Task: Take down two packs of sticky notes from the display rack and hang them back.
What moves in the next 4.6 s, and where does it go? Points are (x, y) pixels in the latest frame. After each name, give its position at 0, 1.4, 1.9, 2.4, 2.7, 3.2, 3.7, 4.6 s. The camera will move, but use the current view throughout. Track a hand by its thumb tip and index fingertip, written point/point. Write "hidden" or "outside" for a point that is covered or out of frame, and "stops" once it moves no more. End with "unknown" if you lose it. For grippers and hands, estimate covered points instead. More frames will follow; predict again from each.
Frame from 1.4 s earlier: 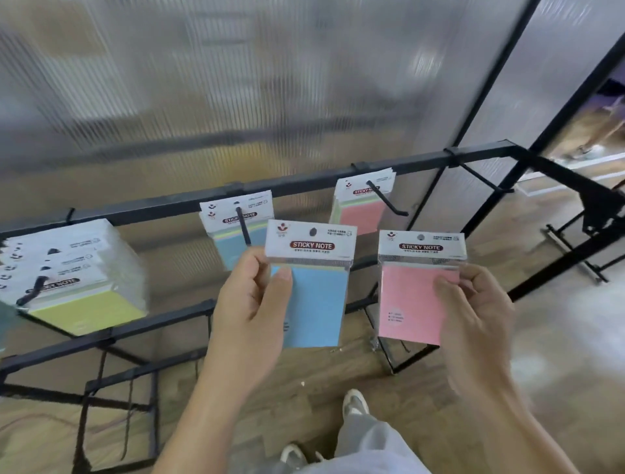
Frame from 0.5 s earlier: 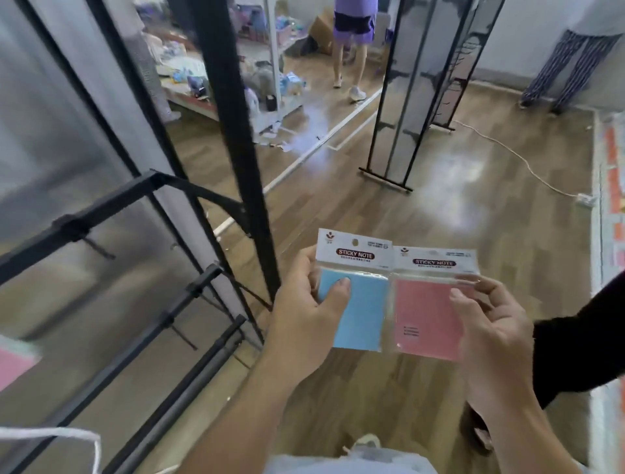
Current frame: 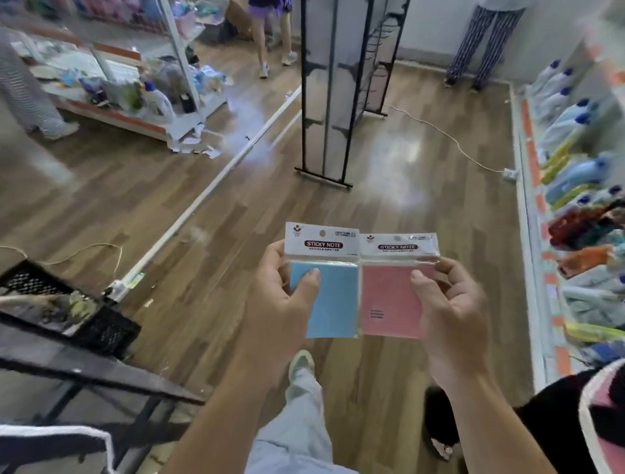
blue sticky note pack: (322, 281) (426, 26) outside outside outside outside outside outside
pink sticky note pack: (397, 285) (449, 81) (452, 45) (460, 16) (443, 18) (415, 9) (398, 9) (388, 8)
left hand: (320, 267)/(313, 244) (427, 15)/(423, 9) outside outside outside outside outside outside
right hand: (416, 270)/(413, 260) (468, 28)/(468, 20) outside outside outside outside outside outside

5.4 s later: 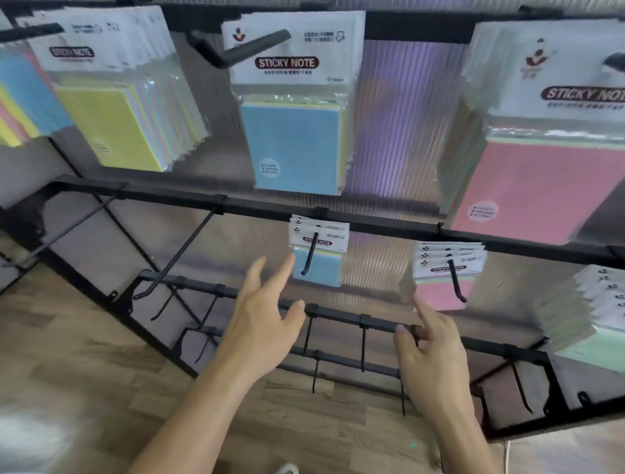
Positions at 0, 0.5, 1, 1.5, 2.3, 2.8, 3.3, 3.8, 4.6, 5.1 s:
left hand: (302, 296)/(292, 244) (139, 365)/(125, 317) outside outside outside outside outside outside outside outside
right hand: (400, 325)/(411, 289) (188, 361)/(199, 318) outside outside outside outside outside outside outside outside

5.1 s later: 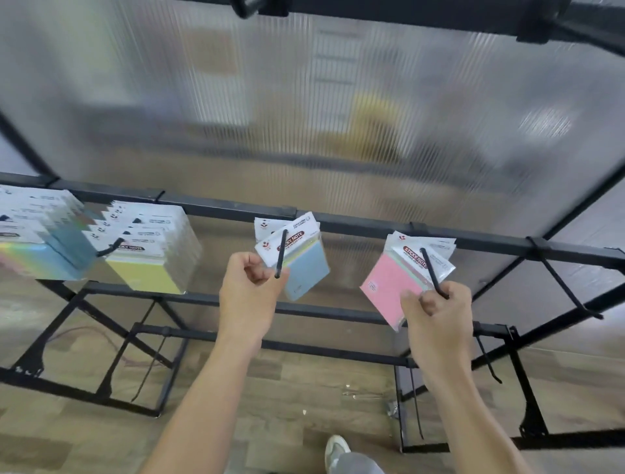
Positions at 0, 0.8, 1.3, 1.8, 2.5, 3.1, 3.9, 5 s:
blue sticky note pack: (297, 257) (307, 342) (489, 437) outside outside outside outside outside
pink sticky note pack: (404, 284) (418, 369) outside outside outside outside outside outside
left hand: (283, 265)/(268, 265) (281, 307)/(292, 312) (486, 421)/(511, 404) outside outside outside outside outside
right hand: (409, 293)/(427, 286) (437, 360)/(426, 342) outside outside outside outside outside outside

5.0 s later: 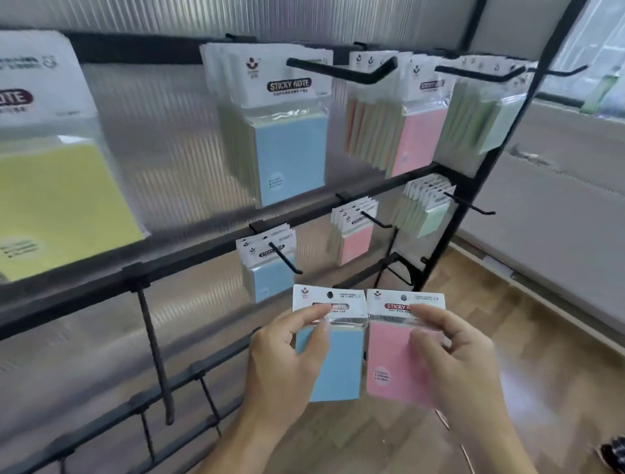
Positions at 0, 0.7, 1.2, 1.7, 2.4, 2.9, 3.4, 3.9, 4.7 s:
blue sticky note pack: (329, 343) (302, 299) (285, 272) (281, 271) (282, 265) (282, 265) hidden hidden hidden
pink sticky note pack: (403, 347) (371, 274) (396, 250) (394, 247) (366, 226) hidden hidden hidden hidden
left hand: (327, 323)/(335, 311) (299, 288)/(294, 262) (299, 280)/(291, 245) (292, 277)/(277, 245) (299, 285)/(270, 253) outside unknown
right hand: (413, 333)/(404, 313) (370, 260)/(364, 245) (398, 247)/(394, 222) (398, 241)/(387, 220) (365, 265)/(350, 238) (272, 417)/(232, 383) outside unknown

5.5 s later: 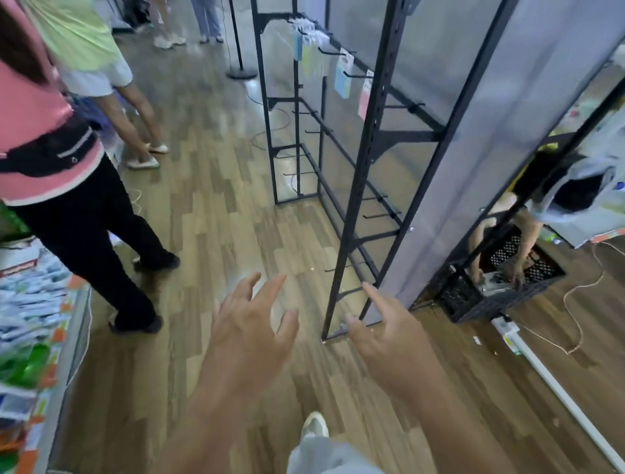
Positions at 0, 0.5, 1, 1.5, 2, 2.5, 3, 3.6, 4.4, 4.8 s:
blue sticky note pack: (343, 75) (343, 75) (343, 75) (343, 75) (346, 77) (339, 71) (309, 61) (308, 124) (374, 346) outside
pink sticky note pack: (366, 96) (366, 96) (366, 96) (366, 96) (365, 97) (344, 86) (316, 72) (293, 154) (286, 430) outside
left hand: (292, 301)/(280, 264) (264, 146)/(258, 132) (285, 78)/(291, 71) (331, 72)/(334, 60) (334, 69)/(333, 65) (331, 66)/(333, 54) (308, 45)/(313, 35) (312, 108)/(316, 103) (374, 332)/(405, 347) outside
right hand: (348, 310)/(360, 273) (288, 145)/(300, 132) (318, 89)/(340, 82) (352, 91)/(372, 82) (350, 90)/(358, 98) (340, 78)/(336, 79) (313, 61)/(310, 62) (290, 145)/(292, 142) (274, 452)/(286, 446) unknown

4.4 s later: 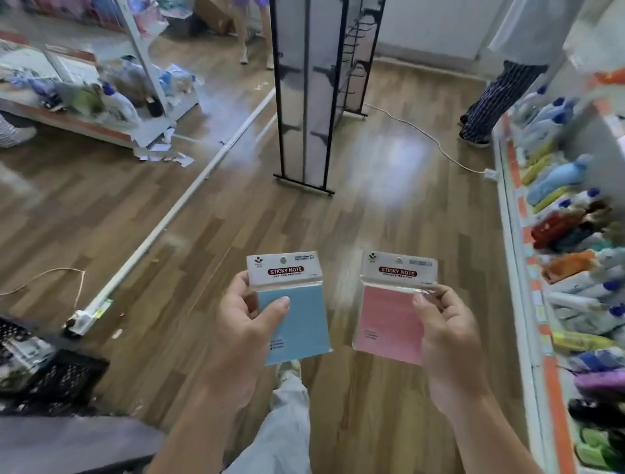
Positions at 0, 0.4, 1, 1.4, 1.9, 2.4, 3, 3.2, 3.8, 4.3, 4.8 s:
blue sticky note pack: (290, 307) (323, 140) (393, 40) (409, 11) outside outside outside outside outside outside outside
pink sticky note pack: (395, 307) (402, 153) (443, 50) (445, 14) outside outside outside outside outside outside outside
left hand: (293, 302)/(282, 275) (324, 124)/(321, 113) (397, 24)/(392, 19) outside outside outside outside outside outside outside outside
right hand: (414, 295)/(407, 289) (411, 144)/(414, 127) (450, 40)/(453, 28) (450, 5)/outside outside outside outside outside outside outside outside

